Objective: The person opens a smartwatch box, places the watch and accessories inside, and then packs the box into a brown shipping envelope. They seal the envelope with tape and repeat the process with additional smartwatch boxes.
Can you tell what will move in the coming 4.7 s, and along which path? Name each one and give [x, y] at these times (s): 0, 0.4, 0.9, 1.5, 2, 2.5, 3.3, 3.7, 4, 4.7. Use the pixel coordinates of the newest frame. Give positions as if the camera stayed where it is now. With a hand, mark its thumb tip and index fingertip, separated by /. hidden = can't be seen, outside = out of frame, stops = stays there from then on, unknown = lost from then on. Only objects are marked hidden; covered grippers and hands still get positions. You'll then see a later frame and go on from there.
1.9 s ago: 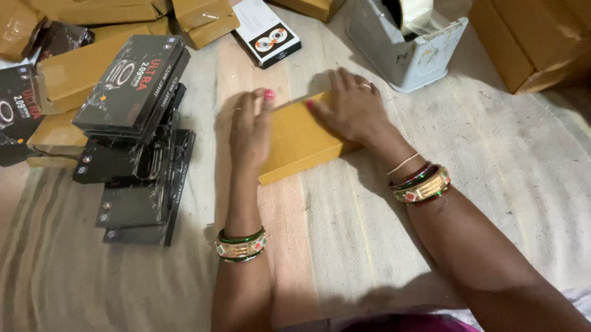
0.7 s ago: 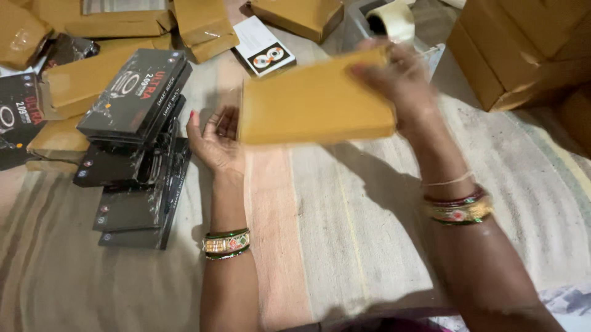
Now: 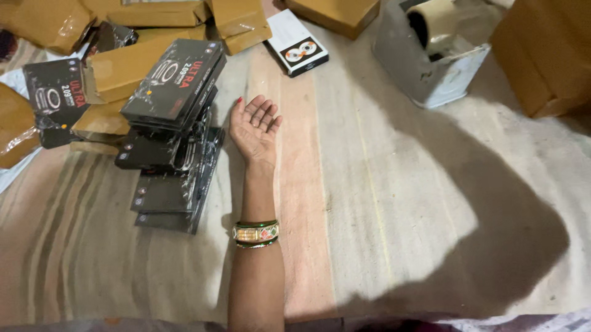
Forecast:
black Ultra smartwatch box: [174, 79] [174, 79] [175, 80] [302, 75] [311, 67] [334, 48] [335, 87] [369, 93] [483, 58] [448, 54]
black Ultra smartwatch box: hidden hidden [184, 105] [292, 103] [288, 98] [206, 98] [178, 107] stops
brown cardboard mailer box: [240, 22] [240, 22] [240, 22] [240, 22] [240, 22] [240, 22] outside [281, 24] [301, 121] [294, 147]
left hand: [237, 101]/[260, 98] [207, 92]/[217, 89] [181, 94]/[202, 89] [290, 88]/[300, 97] [314, 105]/[302, 88] [221, 98]/[215, 94] [276, 13]/outside [279, 47]/[263, 49] [284, 140]/[270, 109] [361, 120]/[352, 115]
right hand: [412, 36]/[422, 27] [359, 53]/[368, 49] [384, 27]/[393, 31] [333, 128]/[325, 68] [331, 114]/[336, 70] [344, 94]/[361, 60] [361, 134]/[355, 81] [409, 125]/[386, 93] [479, 98]/[458, 31] [474, 95]/[474, 40]

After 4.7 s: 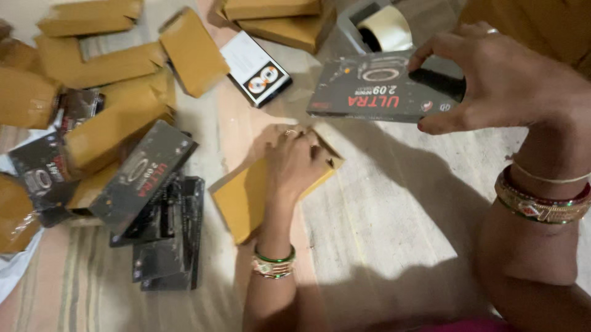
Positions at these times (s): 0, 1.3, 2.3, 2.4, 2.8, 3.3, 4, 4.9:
black Ultra smartwatch box: [388, 89] [339, 150] [303, 151] [302, 152] [306, 152] hidden hidden hidden
brown cardboard mailer box: [268, 184] [260, 214] [262, 197] [261, 196] [264, 195] [268, 194] [269, 193] [264, 195]
left hand: [324, 150]/[316, 144] [312, 216]/[293, 144] [314, 184]/[283, 121] [314, 186]/[284, 123] [317, 181]/[293, 119] [328, 175]/[300, 140] [309, 199]/[287, 134] [308, 195]/[293, 136]
right hand: [426, 126]/[417, 60] [382, 163]/[346, 138] [310, 146]/[306, 128] [313, 149]/[307, 130] [305, 153]/[300, 133] [326, 145]/[332, 138] [314, 161]/[317, 158] [306, 152]/[316, 155]

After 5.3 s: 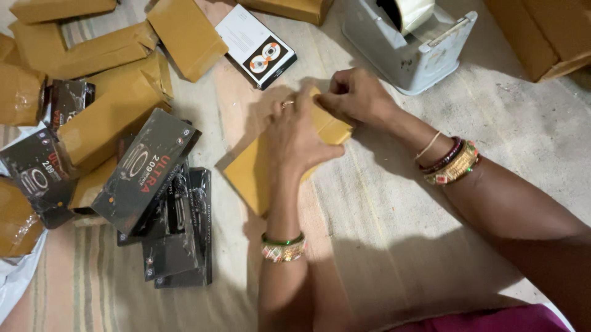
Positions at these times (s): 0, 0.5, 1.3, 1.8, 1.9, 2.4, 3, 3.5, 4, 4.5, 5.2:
brown cardboard mailer box: [288, 150] [291, 147] [285, 152] [285, 152] [284, 151] [284, 153] [263, 151] [242, 167] [226, 180] [217, 187] [272, 152]
left hand: [336, 154]/[309, 84] [330, 171]/[281, 101] [347, 152]/[319, 103] [342, 152]/[325, 101] [343, 150]/[325, 100] [340, 152]/[324, 103] [315, 133]/[270, 109] [301, 142]/[246, 114] [271, 129]/[243, 109] [265, 124]/[190, 97] [269, 132]/[239, 123]
right hand: [320, 102]/[332, 109] [328, 102]/[337, 99] [351, 76]/[350, 78] [435, 13]/[434, 22] [443, 1]/outside [456, 43]/[457, 48] [458, 52]/[463, 48] [278, 130]/[273, 122] [245, 124]/[249, 96] [254, 138]/[233, 122] [302, 111]/[299, 103]

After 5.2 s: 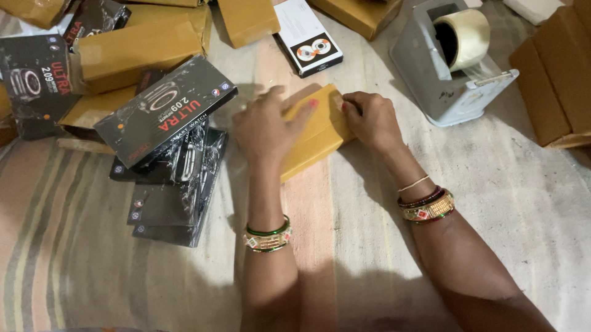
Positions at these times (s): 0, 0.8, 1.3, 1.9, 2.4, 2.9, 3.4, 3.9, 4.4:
brown cardboard mailer box: [305, 131] [300, 137] [303, 143] [336, 102] [329, 102] [340, 99] [324, 105] [341, 138] [339, 142]
left hand: [314, 110]/[285, 93] [288, 113]/[273, 113] [305, 132]/[279, 139] [302, 91]/[271, 71] [323, 107]/[284, 82] [315, 104]/[288, 79] [297, 97]/[260, 86] [276, 93]/[269, 87] [310, 112]/[299, 110]
right hand: [347, 103]/[345, 96] [345, 107]/[343, 82] [344, 103]/[339, 84] [384, 75]/[395, 59] [357, 91]/[378, 61] [318, 110]/[309, 85] [355, 92]/[379, 58] [379, 67]/[376, 64] [323, 121]/[330, 99]

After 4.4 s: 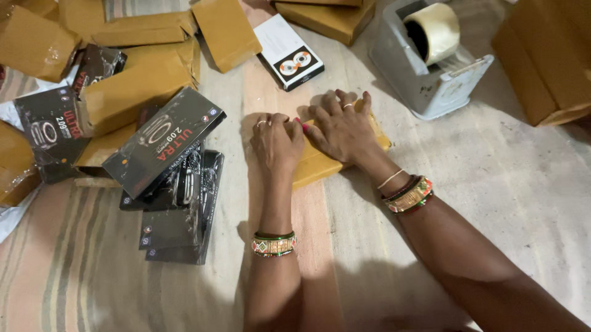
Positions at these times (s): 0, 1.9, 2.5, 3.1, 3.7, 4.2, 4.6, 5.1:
black and white smartwatch box with lid: [287, 52] [287, 52] [279, 50] [328, 134] [322, 123] [318, 121] [312, 121] [336, 103]
left hand: [296, 121]/[286, 121] [262, 129]/[261, 126] [265, 116]/[266, 115] [268, 116]/[266, 115] [285, 123]/[279, 110] [304, 126]/[298, 100] [297, 128]/[306, 109] [256, 113]/[298, 109]
right hand: [307, 128]/[313, 107] [523, 35]/outside [274, 91]/[294, 60] [377, 102]/[372, 104] [334, 159]/[334, 113] [330, 152]/[322, 114] [324, 156]/[314, 115] [338, 126]/[327, 98]

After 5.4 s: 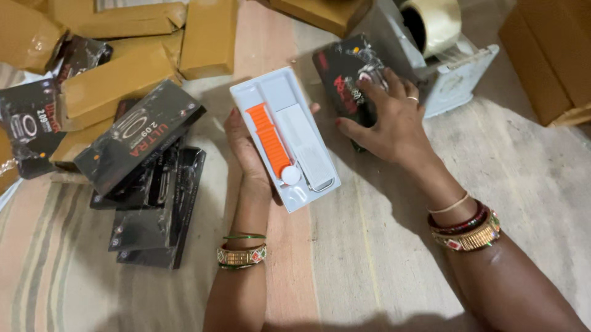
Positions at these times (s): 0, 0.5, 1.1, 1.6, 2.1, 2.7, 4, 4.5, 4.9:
black and white smartwatch box with lid: [353, 85] [380, 90] stops
white smartwatch box tray: [284, 138] [285, 117] [315, 90] [282, 128] [269, 129] [283, 130] [279, 126] [277, 125] [252, 125]
orange watch strap: [269, 138] hidden hidden [321, 105] stops
smartwatch body with black screen: [320, 182] [321, 162] [321, 162] [331, 155] [342, 149] [380, 103] [328, 147] [317, 155] [293, 149]
white charger with cable: [291, 175] hidden hidden hidden [329, 128] stops
white paper leaflet: [306, 145] [338, 150] stops
left hand: [234, 115]/[281, 94] [289, 106]/[233, 107] [282, 110]/[265, 98] [251, 114]/[264, 101] [240, 113]/[250, 102] [253, 111]/[265, 100] [248, 111]/[261, 102] [245, 111]/[257, 104] [219, 112]/[228, 101]
right hand: [344, 125]/[363, 79] [316, 142]/[316, 103] [332, 128]/[339, 94] [341, 107]/[339, 128] [332, 161]/[336, 127] [422, 46]/[360, 97] [324, 133]/[323, 127] [317, 141]/[315, 138] [333, 133]/[331, 118]

